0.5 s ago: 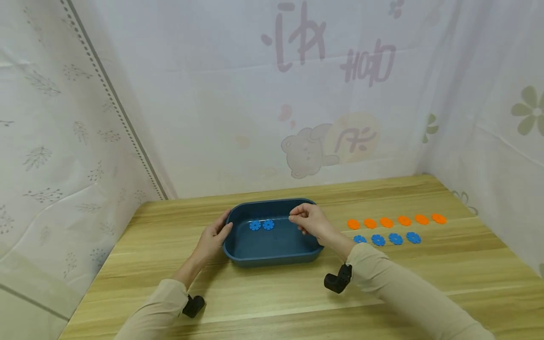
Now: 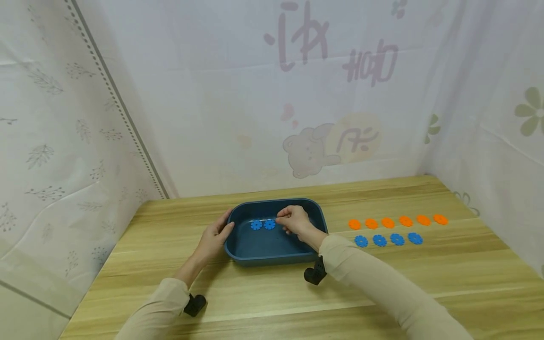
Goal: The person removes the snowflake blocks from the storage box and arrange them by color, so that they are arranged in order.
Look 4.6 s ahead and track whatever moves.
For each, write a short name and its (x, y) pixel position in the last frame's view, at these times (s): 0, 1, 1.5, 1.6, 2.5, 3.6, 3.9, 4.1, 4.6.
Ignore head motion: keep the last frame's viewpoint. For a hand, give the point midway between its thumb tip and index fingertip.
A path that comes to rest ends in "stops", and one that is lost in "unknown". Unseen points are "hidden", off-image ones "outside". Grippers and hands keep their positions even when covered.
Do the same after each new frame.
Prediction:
blue snowflake block: (269, 225) (270, 224) (270, 225) (269, 225) (275, 222) (393, 211) (425, 224) (431, 230) (433, 235)
right hand: (270, 220) (263, 223) (264, 226) (264, 227) (271, 221) (390, 212) (423, 226) (429, 233) (432, 238)

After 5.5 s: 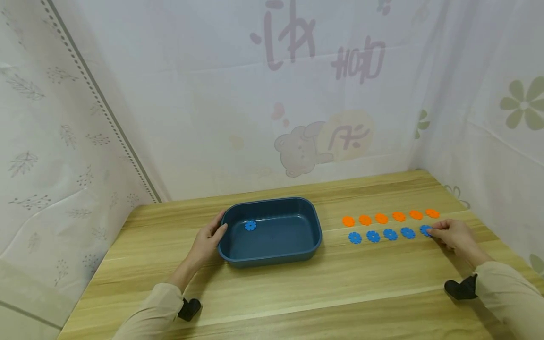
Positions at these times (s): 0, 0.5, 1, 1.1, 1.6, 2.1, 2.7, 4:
right hand: (427, 234) (425, 234) (421, 227) (412, 221) (333, 207) (279, 212) (253, 223) (242, 225)

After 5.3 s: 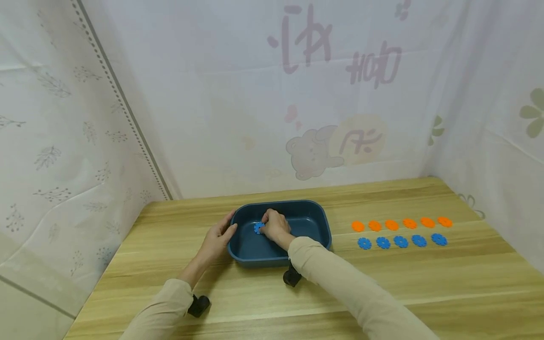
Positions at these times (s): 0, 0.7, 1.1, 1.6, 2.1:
blue snowflake block: (259, 228) (270, 216) (300, 206) (355, 202) (418, 214)
right hand: (254, 228) (265, 217) (296, 205) (353, 201) (415, 213)

